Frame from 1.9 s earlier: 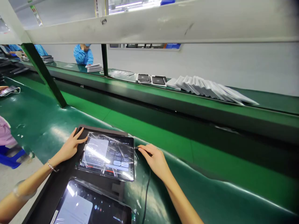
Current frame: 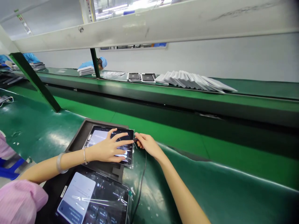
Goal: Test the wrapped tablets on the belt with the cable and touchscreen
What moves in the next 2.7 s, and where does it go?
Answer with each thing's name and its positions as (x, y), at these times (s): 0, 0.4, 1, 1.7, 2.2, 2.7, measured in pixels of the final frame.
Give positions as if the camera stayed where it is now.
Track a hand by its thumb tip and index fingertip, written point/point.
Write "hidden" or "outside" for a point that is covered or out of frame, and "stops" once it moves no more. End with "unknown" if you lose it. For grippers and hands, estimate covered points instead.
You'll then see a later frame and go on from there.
black test cable: (137, 138) (137, 138) (150, 186) (130, 202) (127, 202) (127, 204)
left hand: (123, 158)/(122, 155) (137, 149)/(138, 134) (129, 148)/(132, 134) (65, 191)/(64, 179) (85, 214)/(81, 174) (87, 212)/(86, 174)
right hand: (135, 133)/(135, 142) (133, 136)/(140, 145) (154, 183)/(152, 196) (126, 202)/(130, 223) (127, 199)/(127, 218) (128, 200)/outside

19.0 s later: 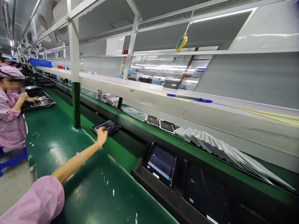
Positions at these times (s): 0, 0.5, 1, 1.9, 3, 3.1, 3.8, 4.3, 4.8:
black test cable: hidden hidden (138, 213) (122, 219) (123, 218) (122, 218) (120, 217) (120, 218) (119, 220)
plastic-wrapped tablet: (107, 128) (109, 126) (103, 147) (95, 201) (100, 200) stops
left hand: (114, 130)/(115, 130) (107, 124)/(106, 125) (88, 136)/(89, 140) (82, 167)/(83, 159) (88, 198)/(93, 163) (88, 197)/(93, 163) (73, 222)/(87, 208) outside outside

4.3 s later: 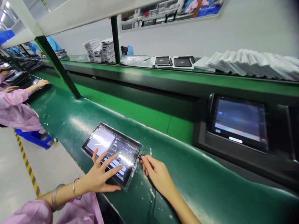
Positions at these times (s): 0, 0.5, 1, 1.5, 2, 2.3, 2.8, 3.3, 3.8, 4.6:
left hand: (116, 187)/(122, 169) (114, 177)/(122, 169) (115, 180)/(122, 170) (117, 178)/(119, 173) (116, 178)/(118, 173) (116, 177)/(118, 172) (115, 185)/(120, 175) (109, 140)/(115, 132) (112, 144)/(118, 134) (113, 142)/(118, 134)

